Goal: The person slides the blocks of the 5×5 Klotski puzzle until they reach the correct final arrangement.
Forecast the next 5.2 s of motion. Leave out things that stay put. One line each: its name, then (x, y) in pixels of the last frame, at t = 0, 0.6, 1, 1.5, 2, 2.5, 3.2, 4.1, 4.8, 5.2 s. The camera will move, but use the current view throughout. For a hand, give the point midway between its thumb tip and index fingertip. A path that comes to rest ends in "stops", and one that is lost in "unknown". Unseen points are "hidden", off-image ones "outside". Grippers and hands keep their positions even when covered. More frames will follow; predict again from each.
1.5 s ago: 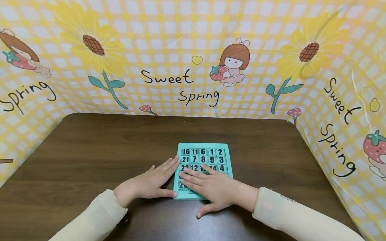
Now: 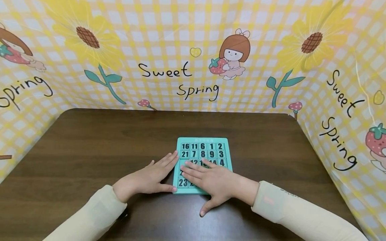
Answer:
number 21 tile: (185, 154) (184, 157) (184, 158) (184, 161) (184, 164) stops
number 16 tile: (185, 147) (185, 147) (185, 147) (185, 147) (185, 147) (184, 147) hidden (185, 155) stops
number 11 tile: (194, 146) (194, 146) (194, 146) (194, 146) (194, 146) (194, 146) (194, 146) (193, 147) (186, 148) (185, 147)

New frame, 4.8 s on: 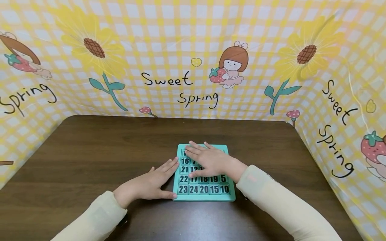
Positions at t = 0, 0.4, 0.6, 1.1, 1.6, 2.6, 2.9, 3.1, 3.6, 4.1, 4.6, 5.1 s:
number 6 tile: hidden (203, 153) (201, 153) (195, 152) stops
number 1 tile: hidden hidden hidden hidden (211, 153) (204, 153) stops
right hand: (181, 162) (195, 160) unknown

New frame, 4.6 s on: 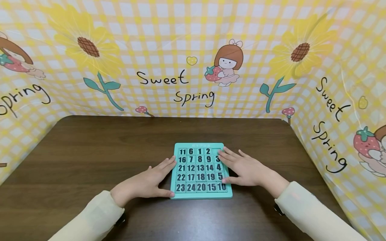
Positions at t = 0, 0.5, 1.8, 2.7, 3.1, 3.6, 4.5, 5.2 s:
number 3 tile: (218, 159) (217, 156) (217, 151) stops
number 4 tile: (218, 167) (218, 167) hidden hidden (217, 159) stops
number 5 tile: (220, 177) (220, 177) (220, 177) (220, 177) (219, 172) (219, 170) (219, 167) (219, 167)

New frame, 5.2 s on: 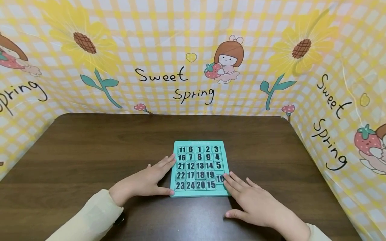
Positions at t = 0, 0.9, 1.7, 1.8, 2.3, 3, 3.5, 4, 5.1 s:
number 15 tile: (211, 185) (211, 185) (217, 185) (217, 185) (221, 185) hidden hidden hidden hidden
number 24 tile: (191, 185) (191, 185) (191, 185) (191, 185) (191, 185) (191, 185) (191, 185) (191, 186) (200, 186)
right hand: (216, 196) (208, 201) unknown

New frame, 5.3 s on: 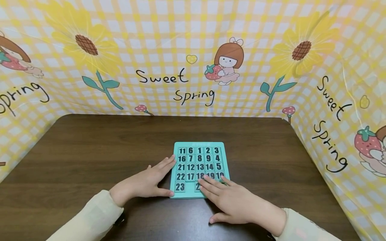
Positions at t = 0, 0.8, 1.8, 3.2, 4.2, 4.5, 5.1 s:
number 23 tile: (180, 187) hidden (191, 187) stops
number 22 tile: (181, 177) (181, 177) (181, 177) (180, 187) stops
number 21 tile: (182, 167) (182, 167) (182, 167) (181, 168) (181, 176) stops

